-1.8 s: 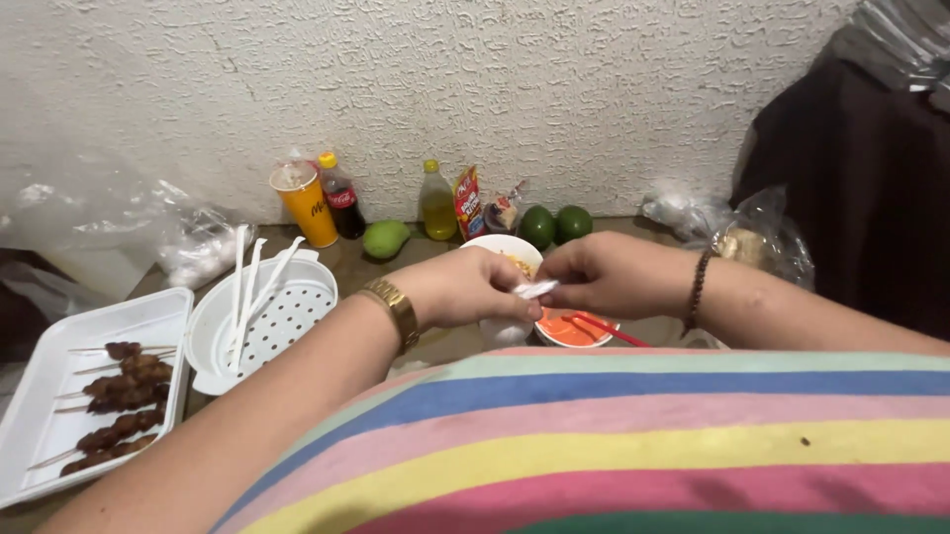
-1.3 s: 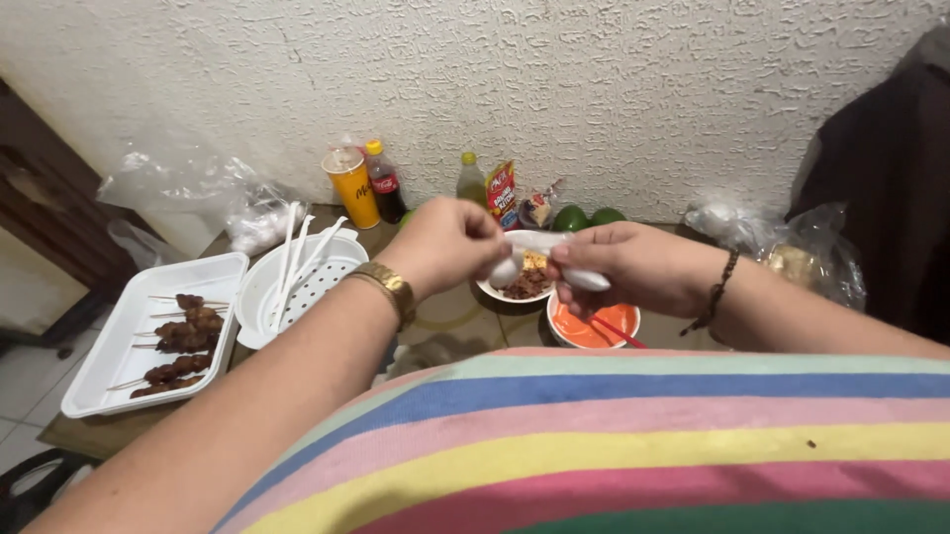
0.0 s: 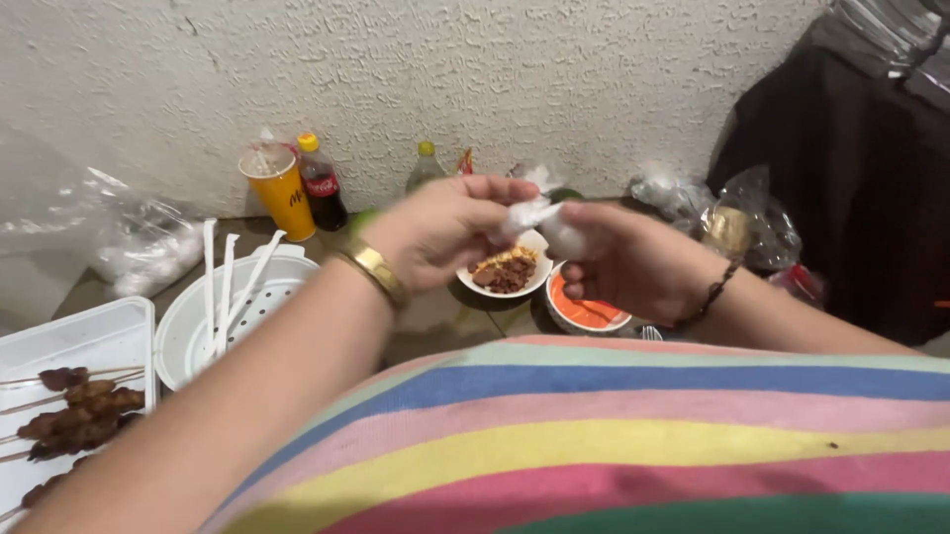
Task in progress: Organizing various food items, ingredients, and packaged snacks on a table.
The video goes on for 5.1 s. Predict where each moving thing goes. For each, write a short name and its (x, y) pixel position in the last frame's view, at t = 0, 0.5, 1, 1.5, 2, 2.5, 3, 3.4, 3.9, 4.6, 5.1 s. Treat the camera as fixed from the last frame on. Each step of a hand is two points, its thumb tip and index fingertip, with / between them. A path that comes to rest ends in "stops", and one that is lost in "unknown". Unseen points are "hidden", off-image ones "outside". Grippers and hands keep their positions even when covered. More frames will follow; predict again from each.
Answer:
white egg: (568, 233) (527, 234) (489, 216) (477, 233) (527, 257) (443, 266) (384, 280) (494, 298) (530, 294) (583, 261) (471, 241)
small clear plastic bag: (537, 220) (462, 231) (433, 217) (449, 249) (541, 241) (488, 231) (446, 316) (423, 330) (395, 348) stops
clear bag of small tomatoes: hidden hidden hidden hidden hidden hidden (716, 268) (716, 268) (715, 262) (665, 221) (520, 229)
left hand: (511, 211)/(525, 191) (475, 228)/(481, 188) (354, 227)/(370, 260) (471, 251)/(447, 228) (500, 222)/(528, 220) (447, 229)/(473, 242) (371, 253)/(399, 266) (509, 275)/(519, 285) (528, 258)/(542, 276) (617, 220)/(611, 214) (500, 177)/(506, 199)
right hand: (569, 217)/(550, 229) (525, 184)/(503, 235) (490, 183)/(474, 213) (488, 195)/(470, 226) (551, 217)/(552, 204) (533, 182)/(550, 217) (505, 273)/(499, 279) (660, 295)/(655, 291) (703, 276)/(738, 228) (686, 152)/(681, 151) (516, 152)/(491, 140)

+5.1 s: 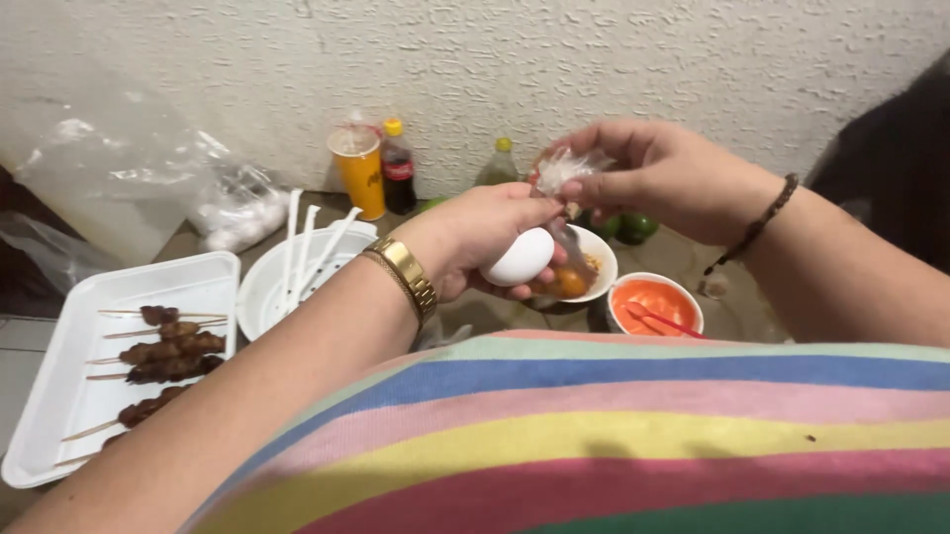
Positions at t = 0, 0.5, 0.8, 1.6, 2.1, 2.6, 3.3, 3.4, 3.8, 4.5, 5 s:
white egg: (518, 257) (446, 285) (460, 284) (452, 222) (465, 291) (495, 293) (468, 296) (472, 309) (452, 323) hidden hidden
clear bag of small tomatoes: (570, 252) (493, 292) (451, 287) (460, 290) (479, 334) (503, 339) (505, 331) (506, 337) (501, 346) (515, 352) (568, 375)
left hand: (556, 199)/(559, 220) (488, 236)/(485, 264) (516, 256)/(510, 263) (491, 186)/(502, 193) (503, 267)/(508, 278) (535, 251)/(538, 263) (493, 256)/(500, 272) (494, 258)/(505, 278) (489, 276)/(488, 299) (552, 284)/(538, 277) (537, 406)/(533, 392)
right hand: (576, 176)/(552, 162) (615, 103)/(617, 109) (526, 110)/(536, 108) (551, 163)/(550, 169) (542, 267)/(541, 265) (561, 282)/(538, 297) (586, 360)/(574, 351) (594, 388)/(588, 378) (549, 329)/(550, 339) (562, 311)/(554, 317) (612, 354)/(596, 363)

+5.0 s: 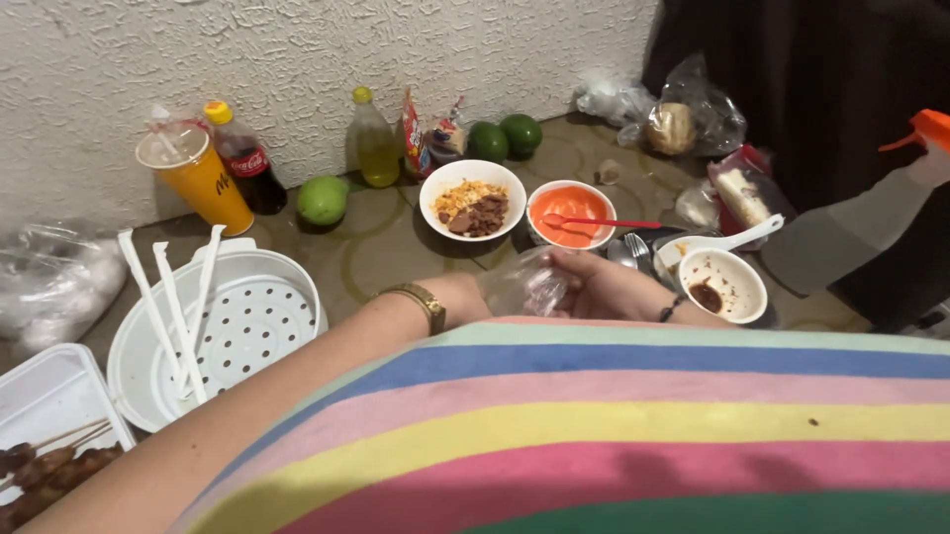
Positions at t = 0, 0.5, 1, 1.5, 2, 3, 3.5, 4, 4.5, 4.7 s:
white egg: hidden (397, 295) (473, 265) (475, 331) hidden hidden (505, 224) (460, 219) hidden hidden
clear bag of small tomatoes: (522, 289) (470, 302) (484, 315) (488, 309) (504, 298) (520, 247) (510, 198) (476, 192) (494, 214) (481, 216)
left hand: (500, 328)/(490, 316) (411, 250)/(422, 267) (469, 248)/(464, 229) (487, 336)/(479, 310) (483, 341)/(462, 333) (466, 267)/(465, 225) (529, 173)/(539, 180) (472, 120)/(502, 145) (526, 191)/(535, 217) (530, 211)/(502, 245)
right hand: (552, 253)/(541, 267) (521, 303)/(530, 322) (509, 287)/(502, 303) (540, 282)/(536, 291) (563, 254)/(556, 266) (515, 245)/(514, 269) (546, 1)/(524, 6) (568, 37)/(545, 41) (509, 81)/(488, 81) (528, 82)/(517, 78)

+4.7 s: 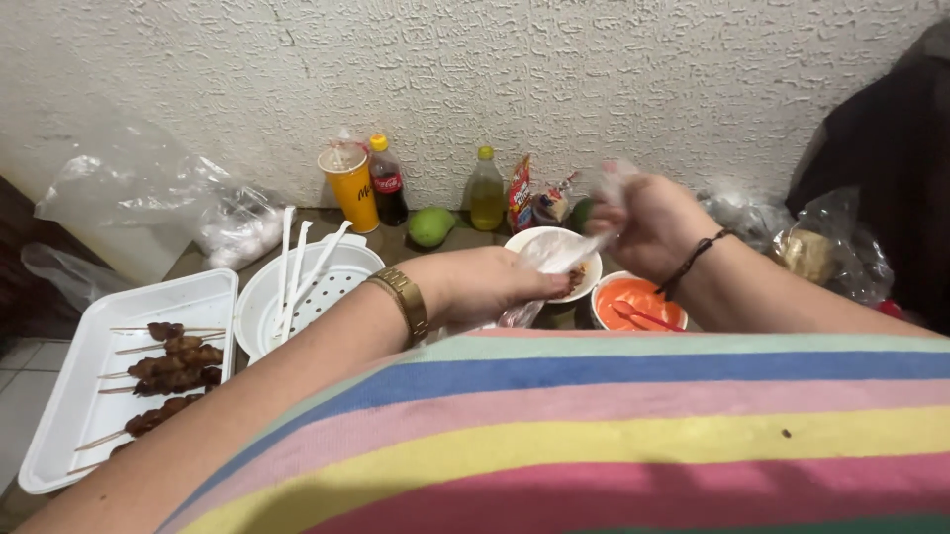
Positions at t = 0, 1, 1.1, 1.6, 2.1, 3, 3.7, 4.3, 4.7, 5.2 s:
white egg: hidden (461, 276) (429, 255) (544, 202) (540, 170) (402, 285) (443, 300) (556, 307) (635, 312) (724, 230)
clear bag of small tomatoes: (534, 282) (466, 256) (439, 243) (558, 238) (526, 191) (411, 275) (431, 285) (498, 286) (634, 296) (712, 226)
left hand: (568, 289)/(538, 312) (475, 251)/(459, 235) (463, 228)/(451, 210) (528, 139)/(530, 150) (500, 104)/(513, 118) (472, 225)/(481, 223) (487, 253)/(498, 255) (546, 287)/(547, 266) (632, 279)/(636, 246) (694, 208)/(688, 184)
right hand: (620, 181)/(611, 175) (572, 252)/(579, 284) (566, 255)/(569, 283) (564, 236)/(549, 252) (486, 243)/(477, 251) (462, 253)/(459, 246) (502, 262)/(505, 263) (553, 278)/(556, 283) (657, 258)/(649, 272) (824, 317)/(808, 319)

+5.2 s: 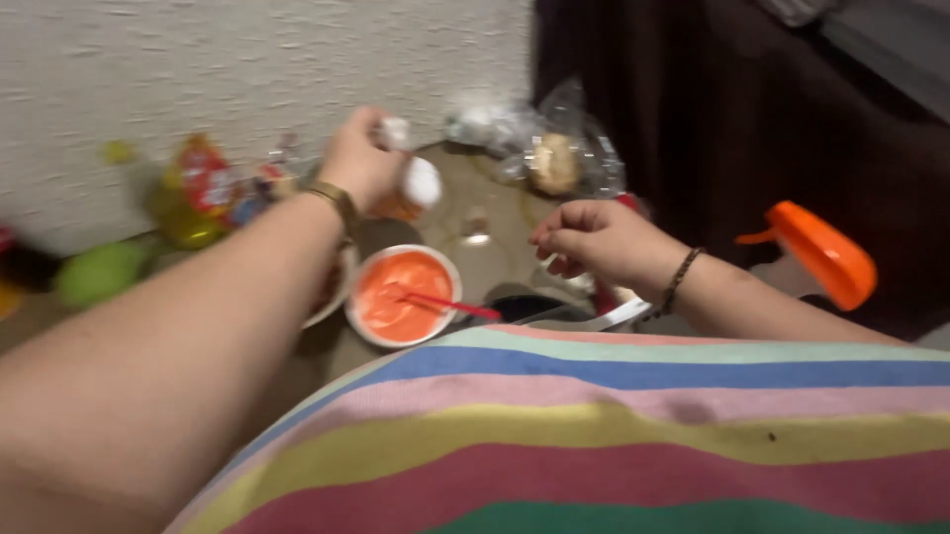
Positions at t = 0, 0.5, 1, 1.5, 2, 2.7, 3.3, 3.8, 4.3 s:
white egg: (422, 182) (423, 162) (416, 156) (423, 163) (435, 164) (440, 156) stops
clear bag of small tomatoes: (407, 182) (415, 172) (410, 173) (409, 179) (422, 175) stops
clear bag with white lump of food: (570, 266) (570, 266) (570, 266) (576, 264) (587, 260) (573, 258) (443, 162) (30, 255) outside
left hand: (410, 150)/(395, 121) (421, 154)/(416, 130) (407, 149)/(391, 133) (417, 148)/(400, 138) (420, 169)/(401, 143) (577, 251)/(583, 246) (409, 84)/(441, 127) outside outside
right hand: (549, 237)/(539, 243) (591, 288)/(586, 284) (575, 304)/(574, 298) (576, 287)/(575, 282) (593, 274)/(585, 274) (608, 251)/(591, 233) (505, 158)/(471, 171) (132, 235)/(121, 233) outside

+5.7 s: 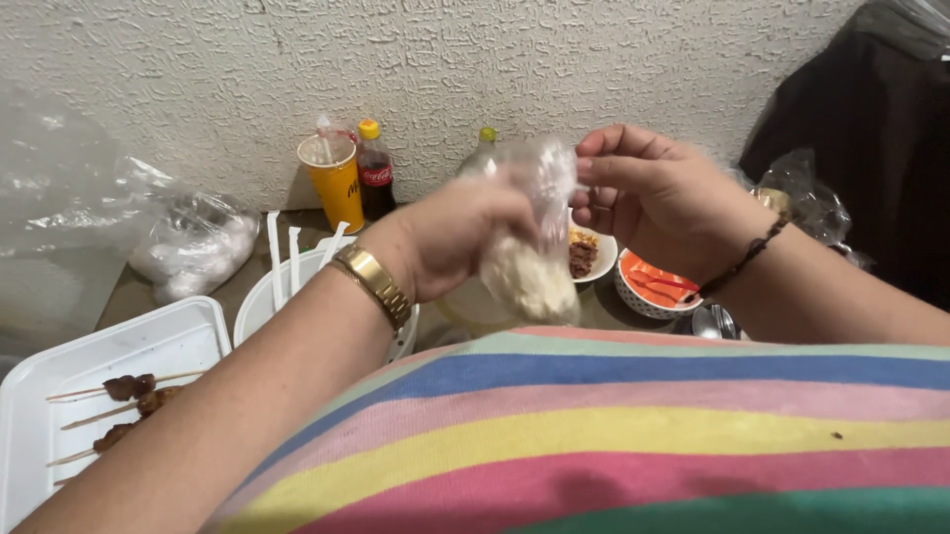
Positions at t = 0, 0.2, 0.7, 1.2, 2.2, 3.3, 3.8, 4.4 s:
clear bag with white lump of food: (530, 267) (517, 293) (556, 321) (516, 283) (681, 222) (672, 216) (640, 239) (671, 230)
banana ketchup pouch: (517, 174) (517, 174) (517, 174) (517, 174) (512, 189) (717, 213) (788, 225) (708, 216)
left hand: (532, 214)/(568, 195) (556, 239)/(585, 224) (582, 292)/(579, 295) (530, 251)/(521, 256) (532, 168)/(512, 168) (727, 169)/(726, 175) (659, 226)/(643, 211) (681, 192)/(688, 183)
right hand: (587, 170)/(582, 159) (573, 203)/(568, 193) (609, 245)/(612, 235) (671, 259)/(661, 257) (699, 189)/(676, 200) (737, 198)/(725, 193) (812, 207)/(799, 214) (727, 205)/(717, 218)

